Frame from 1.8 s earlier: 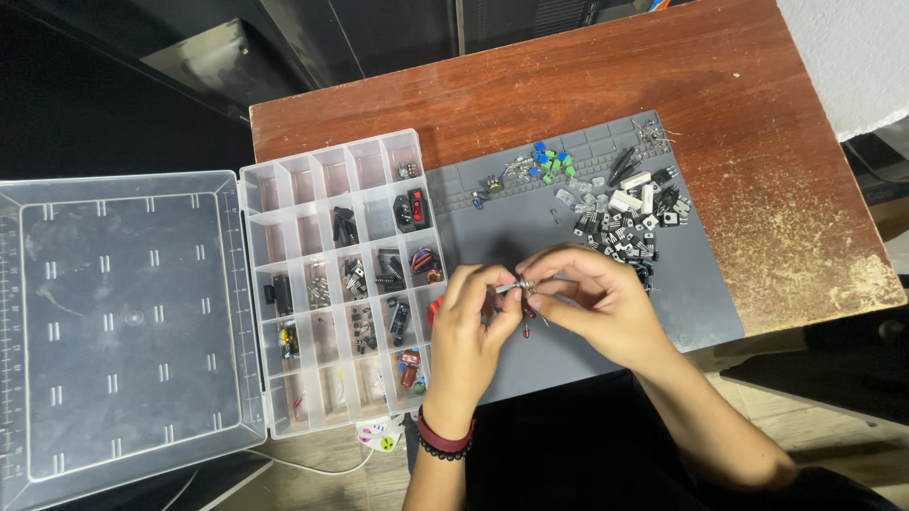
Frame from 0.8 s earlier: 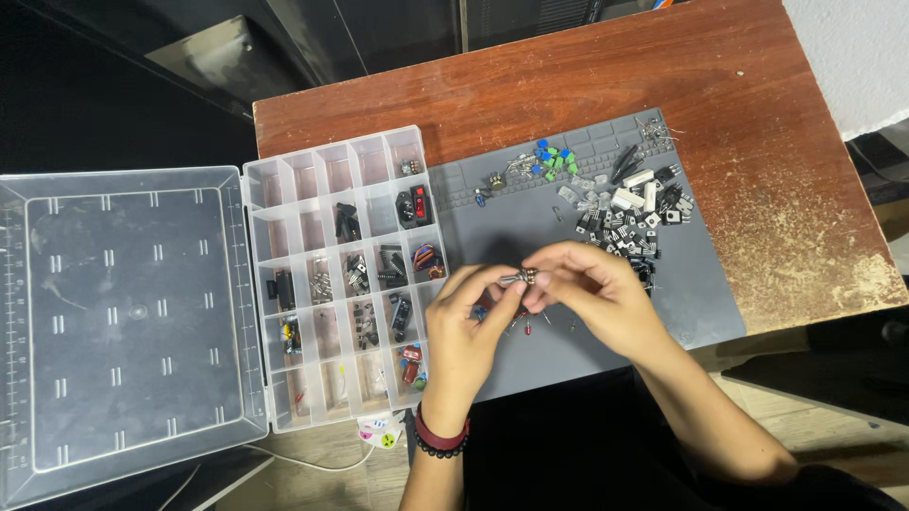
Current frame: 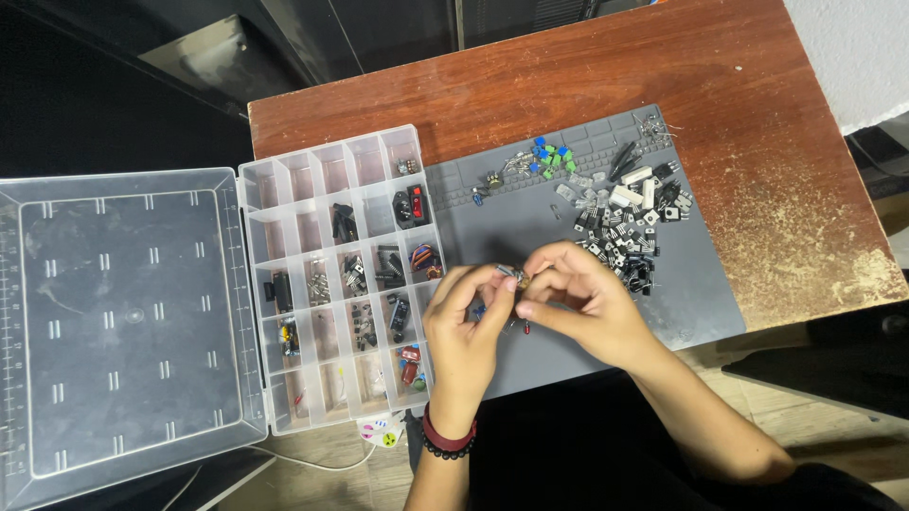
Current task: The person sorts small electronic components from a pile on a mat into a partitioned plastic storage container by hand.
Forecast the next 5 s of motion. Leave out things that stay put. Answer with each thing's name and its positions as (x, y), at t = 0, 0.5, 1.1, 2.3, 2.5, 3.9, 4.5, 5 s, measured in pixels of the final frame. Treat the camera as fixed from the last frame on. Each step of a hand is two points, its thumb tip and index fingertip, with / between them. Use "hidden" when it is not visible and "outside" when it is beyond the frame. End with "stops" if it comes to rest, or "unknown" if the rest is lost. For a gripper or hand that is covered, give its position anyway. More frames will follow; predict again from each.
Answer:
metal potentiometer with long shaft: (517, 277) (518, 278) (525, 290) (519, 292) (521, 297) (526, 295) (514, 248) (461, 168)
left hand: (512, 279)/(508, 271) (515, 283)/(508, 273) (519, 290)/(515, 280) (516, 294)/(509, 289) (517, 299)/(512, 288) (525, 299)/(517, 280) (500, 298)/(505, 282) (524, 313)/(526, 296)
right hand: (524, 313)/(525, 272) (532, 288)/(511, 276) (548, 281)/(514, 284) (529, 296)/(512, 294) (535, 288)/(506, 305) (529, 283)/(502, 281) (525, 249)/(500, 236) (456, 181)/(459, 163)

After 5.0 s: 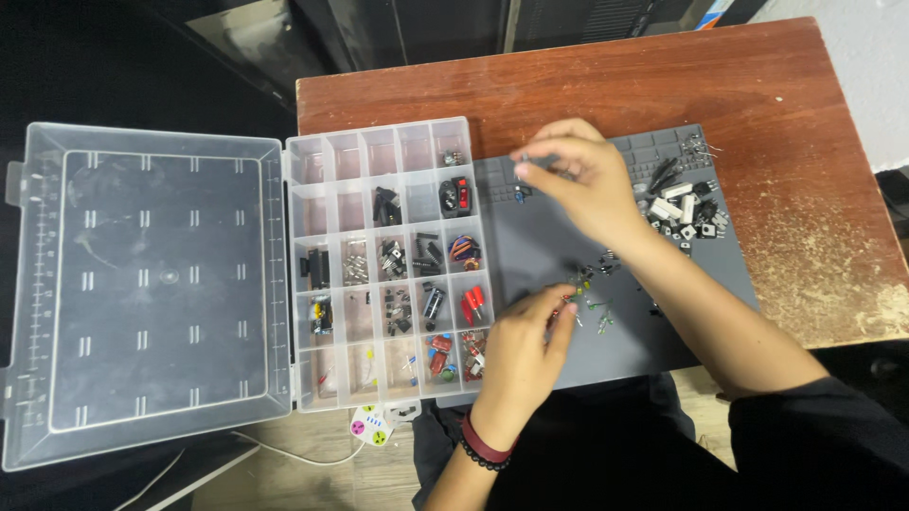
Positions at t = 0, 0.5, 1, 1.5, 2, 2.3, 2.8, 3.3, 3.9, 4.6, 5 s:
metal potentiometer with long shaft: (521, 159) (452, 124) (452, 145) stops
small blue trimmer potentiometer: (520, 194) (520, 194) (520, 194) (521, 195) (546, 250) (559, 273) (591, 267) (601, 256) (594, 261) (591, 275) (577, 277)
left hand: (574, 306)/(576, 290) (579, 313)/(583, 296) (583, 315)/(585, 301) (590, 311)/(592, 298) (558, 272)/(540, 241) (569, 279)/(559, 263) (591, 280)/(589, 278) (588, 282)/(594, 274) (581, 276)/(581, 305) (588, 280)/(595, 271) (578, 280)/(575, 269)
right hand: (519, 170)/(524, 153) (452, 125)/(442, 116) (469, 144)/(456, 126) (529, 204)/(521, 189) (556, 248)/(547, 247) (565, 274)/(563, 268) (590, 269)/(590, 260) (597, 255)/(596, 246) (592, 260)/(581, 256) (602, 257)/(590, 254) (585, 273)/(583, 266)

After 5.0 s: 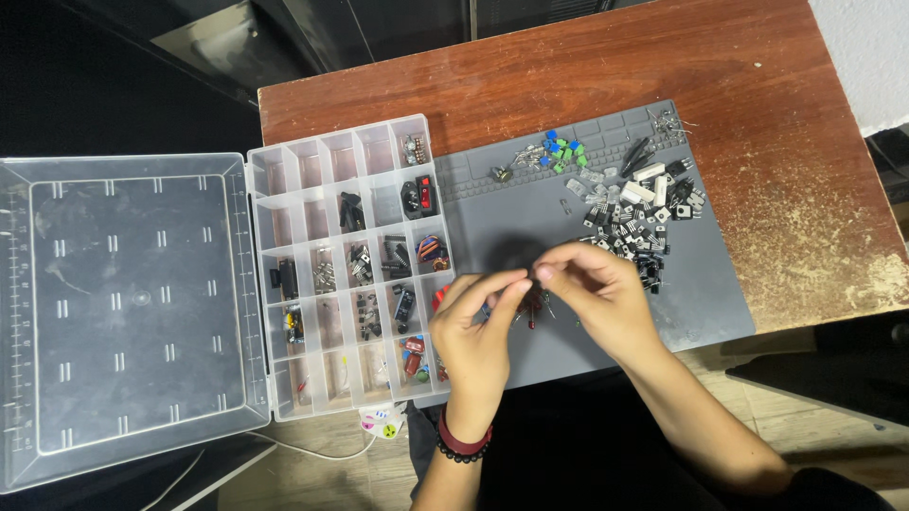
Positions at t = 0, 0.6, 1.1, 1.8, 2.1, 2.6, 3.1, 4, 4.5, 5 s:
small blue trimmer potentiometer: (533, 275) (536, 271) (529, 273) (519, 275) (516, 276) (498, 280) (501, 268) hidden hidden hidden
left hand: (526, 281)/(522, 271) (527, 277)/(533, 266) (532, 284)/(535, 274) (523, 279)/(528, 259) (512, 282)/(516, 256) (490, 288)/(489, 252) (510, 328)/(509, 270) (551, 328)/(557, 326) (562, 320)/(565, 319) (559, 312)/(562, 300)
right hand: (541, 271)/(539, 263) (537, 272)/(534, 272) (538, 270)/(536, 280) (523, 284)/(524, 262) (523, 279)/(517, 267) (502, 285)/(501, 268) (504, 268)/(507, 256) (432, 241)/(429, 232) (510, 190)/(506, 170) (503, 187)/(505, 171)

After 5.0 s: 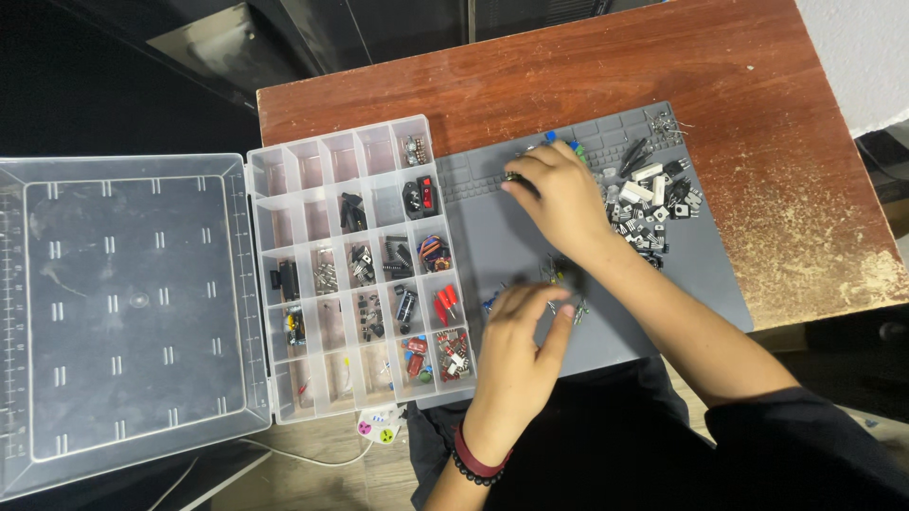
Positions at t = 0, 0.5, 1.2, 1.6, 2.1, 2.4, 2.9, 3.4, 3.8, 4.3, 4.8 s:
metal potentiometer with knurled shaft: (508, 177) (513, 206) (522, 264) stops
left hand: (565, 308)/(568, 296) (523, 265)/(514, 230) (524, 270)/(525, 251) stops
right hand: (505, 186)/(507, 170) (515, 247)/(524, 242) (531, 266)/(521, 262) (529, 266)/(522, 256) (533, 271)/(523, 265) (540, 262)/(524, 263) (533, 267)/(522, 259) (534, 272)/(527, 247) (533, 269)/(525, 246) (540, 259)/(528, 238) (539, 256)/(523, 246)

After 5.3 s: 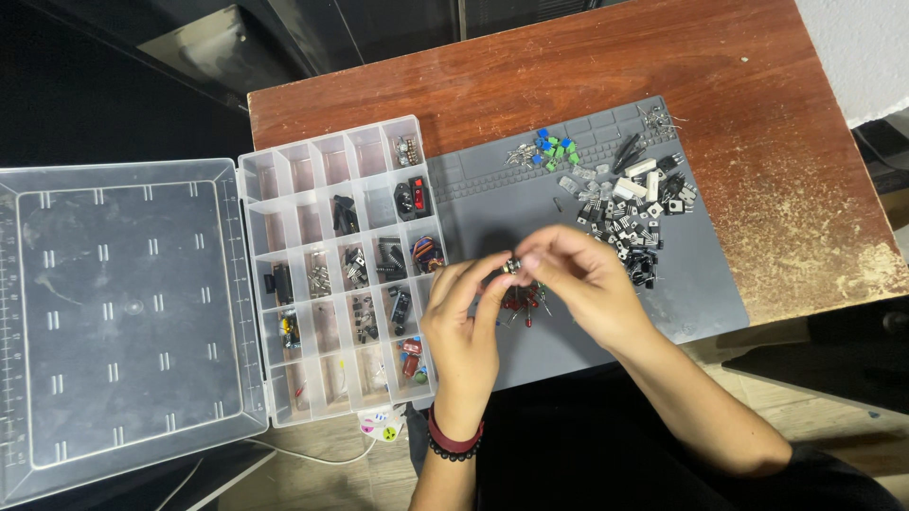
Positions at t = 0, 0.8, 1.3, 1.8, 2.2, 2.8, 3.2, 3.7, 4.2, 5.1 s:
right hand: (526, 261)/(516, 255) (518, 280)/(507, 265) (523, 283)/(512, 274) (519, 287)/(511, 248) (518, 283)/(512, 248) (518, 273)/(515, 259) (536, 274)/(522, 258) (521, 279)/(522, 260) (525, 278)/(528, 262) (524, 278)/(519, 265)

